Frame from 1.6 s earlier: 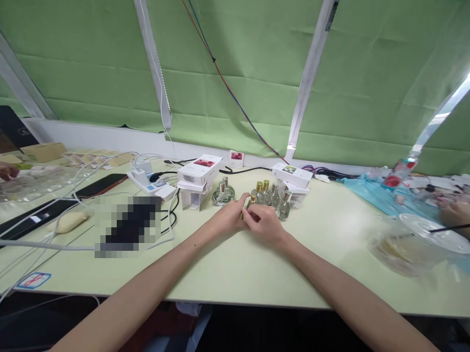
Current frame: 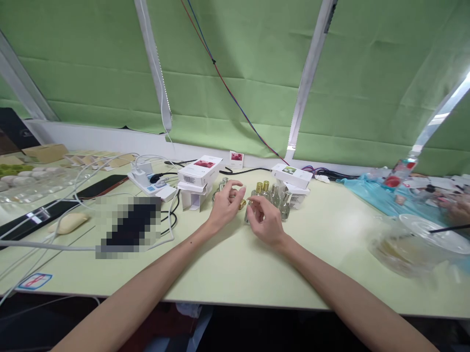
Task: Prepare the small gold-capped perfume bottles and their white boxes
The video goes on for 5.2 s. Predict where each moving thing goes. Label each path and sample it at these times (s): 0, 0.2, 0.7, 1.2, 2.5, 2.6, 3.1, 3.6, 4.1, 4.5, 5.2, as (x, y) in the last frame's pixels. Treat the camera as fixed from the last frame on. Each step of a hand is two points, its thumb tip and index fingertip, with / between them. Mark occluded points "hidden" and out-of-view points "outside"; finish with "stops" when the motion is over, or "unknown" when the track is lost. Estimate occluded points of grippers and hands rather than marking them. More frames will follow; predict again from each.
gold perfume cap: (242, 204) (243, 206) (243, 210) (260, 195) (259, 191) (258, 191) (256, 194) stops
left hand: (246, 189)/(243, 189) (245, 189)/(243, 191) (243, 191)/(247, 194) (242, 189)/(247, 196) (259, 219)/(256, 202) (259, 219)/(257, 204) (258, 219)/(257, 206) stops
right hand: (251, 209)/(248, 202) (245, 214)/(240, 205) (244, 214)/(239, 211) (258, 198)/(258, 193) (259, 196)/(256, 188) (258, 197)/(255, 188) (256, 199)/(253, 191) stops

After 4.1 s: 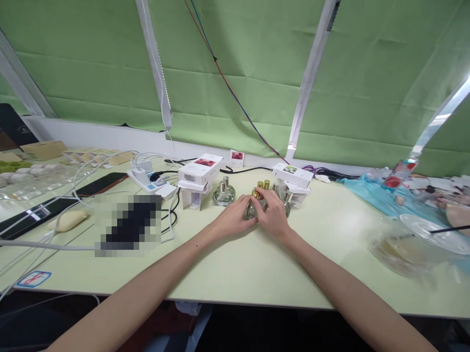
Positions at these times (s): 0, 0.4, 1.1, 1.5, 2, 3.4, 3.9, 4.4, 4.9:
left hand: (258, 217)/(257, 206) (258, 217)/(256, 208) (259, 216)/(256, 207) (257, 217)/(256, 203) (258, 217)/(256, 204) (258, 218)/(257, 196) (260, 221)/(257, 201) (256, 221)/(253, 209) (258, 221)/(252, 206)

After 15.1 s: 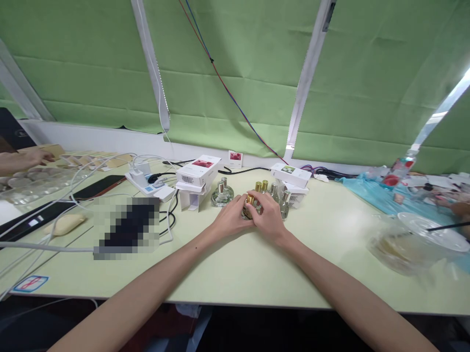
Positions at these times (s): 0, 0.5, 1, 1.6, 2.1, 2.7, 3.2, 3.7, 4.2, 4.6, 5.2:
left hand: (256, 220)/(251, 207) (257, 222)/(251, 207) (256, 220)/(251, 207) (253, 218)/(250, 207) (248, 214)/(248, 207) (247, 215)/(247, 212) (248, 218)/(248, 209) (249, 218)/(249, 207) (250, 218)/(249, 206) (252, 220)/(252, 206) (252, 222)/(253, 208)

